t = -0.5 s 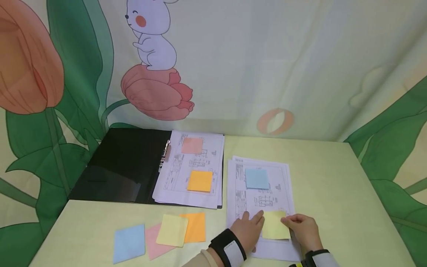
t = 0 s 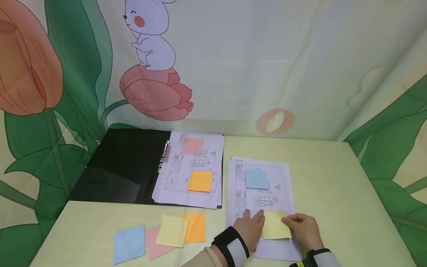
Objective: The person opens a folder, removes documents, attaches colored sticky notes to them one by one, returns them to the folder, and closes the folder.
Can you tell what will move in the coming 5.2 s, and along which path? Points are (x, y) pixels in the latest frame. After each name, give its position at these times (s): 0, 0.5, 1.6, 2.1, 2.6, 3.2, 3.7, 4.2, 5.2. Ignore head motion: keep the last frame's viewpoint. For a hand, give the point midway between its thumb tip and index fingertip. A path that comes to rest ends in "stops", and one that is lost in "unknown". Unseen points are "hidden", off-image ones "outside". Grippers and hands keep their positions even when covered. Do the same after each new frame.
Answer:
yellow sticky note: (276, 225) (276, 226) (274, 219) (277, 213) (215, 182) (201, 184) stops
technical drawing sheet: (262, 205) (262, 205) (262, 204) (265, 198) (200, 169) (191, 170) stops
left hand: (249, 221) (249, 222) (253, 220) (252, 212) (196, 181) (188, 186) (176, 217) (167, 208) unknown
right hand: (272, 210) (271, 211) (284, 216) (281, 202) (273, 210) (264, 222) (264, 233) (265, 232) (256, 225)

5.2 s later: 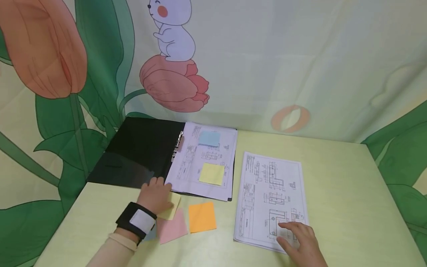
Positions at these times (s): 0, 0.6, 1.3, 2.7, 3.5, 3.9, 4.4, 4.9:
orange sticky note pad: (202, 217) (210, 219) (237, 222) (202, 218) (198, 212) stops
orange sticky note: hidden hidden hidden (311, 213) (266, 197) (268, 171) (267, 173) (260, 171)
right hand: (266, 220) (258, 223) (239, 221) (296, 204) (264, 187) (266, 169) (265, 171) unknown

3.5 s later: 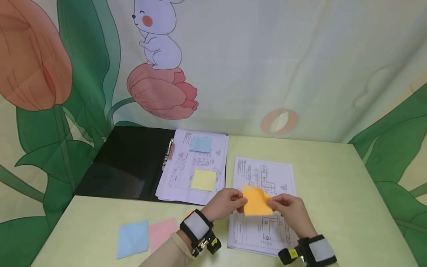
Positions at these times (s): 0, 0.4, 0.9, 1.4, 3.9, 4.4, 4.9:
orange sticky note: (257, 201) (259, 175) (259, 177) (251, 176) (259, 178) stops
blue sticky note pad: (133, 239) (133, 239) (133, 239) (133, 239) (193, 229) (218, 234) (222, 237)
left hand: (238, 194) (237, 190) (238, 191) (240, 184) (180, 218) (208, 221) (211, 213)
right hand: (256, 191) (258, 173) (257, 175) unknown

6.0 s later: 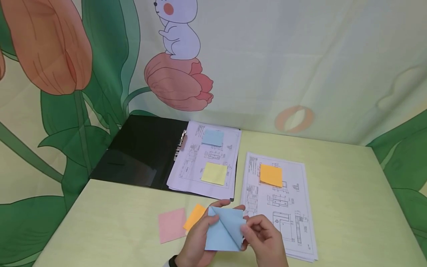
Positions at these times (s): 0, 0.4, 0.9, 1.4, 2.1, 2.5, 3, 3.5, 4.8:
technical drawing sheet: (277, 202) (277, 202) (277, 202) (277, 202) (277, 202) (277, 202) (277, 202) (278, 202) (221, 162)
orange sticky note: (271, 176) (271, 176) (271, 176) (271, 176) (271, 176) (271, 176) (271, 176) (272, 175) (221, 141)
blue sticky note pad: (220, 233) (201, 222) (172, 221) (135, 220) stops
blue sticky note: (233, 223) (257, 208) (284, 213) (262, 226) (288, 228) (288, 228) (287, 228) (289, 228) (228, 178)
left hand: (220, 200) (193, 192) unknown
right hand: (235, 215) (262, 201) (277, 209) (263, 210) (284, 213) (284, 214) (282, 211) (300, 210) (284, 198)

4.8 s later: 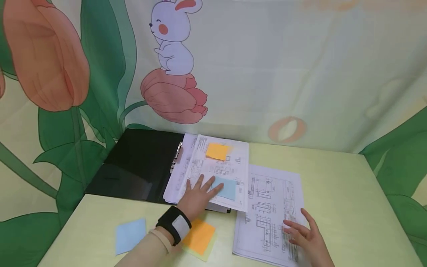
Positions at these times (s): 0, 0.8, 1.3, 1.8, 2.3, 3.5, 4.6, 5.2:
technical drawing sheet: (217, 172) (201, 173) stops
orange sticky note: (217, 151) (203, 150) stops
blue sticky note: (224, 188) (206, 189) stops
pink sticky note pad: (168, 239) (168, 239) (166, 239) (179, 218) (220, 233) (164, 225) (159, 226) (159, 226)
pink sticky note: hidden hidden hidden hidden hidden (276, 225) (240, 231) (265, 197)
left hand: (210, 184) (196, 189) (160, 221) (172, 207) (212, 215) (164, 196) (219, 218) (240, 197)
right hand: (281, 207) (268, 237) (270, 240) (254, 229) (219, 234) (271, 217) (235, 229) (261, 190)

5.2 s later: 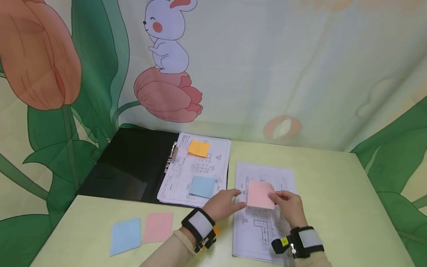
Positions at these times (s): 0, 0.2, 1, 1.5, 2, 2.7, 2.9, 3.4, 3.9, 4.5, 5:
orange sticky note pad: (216, 231) (216, 231) (216, 231) (216, 231) (216, 231) (208, 232) (209, 232) (209, 233) (219, 223) (222, 224) (225, 219)
pink sticky note: (261, 194) (261, 187) (257, 186) (252, 185) (255, 186) stops

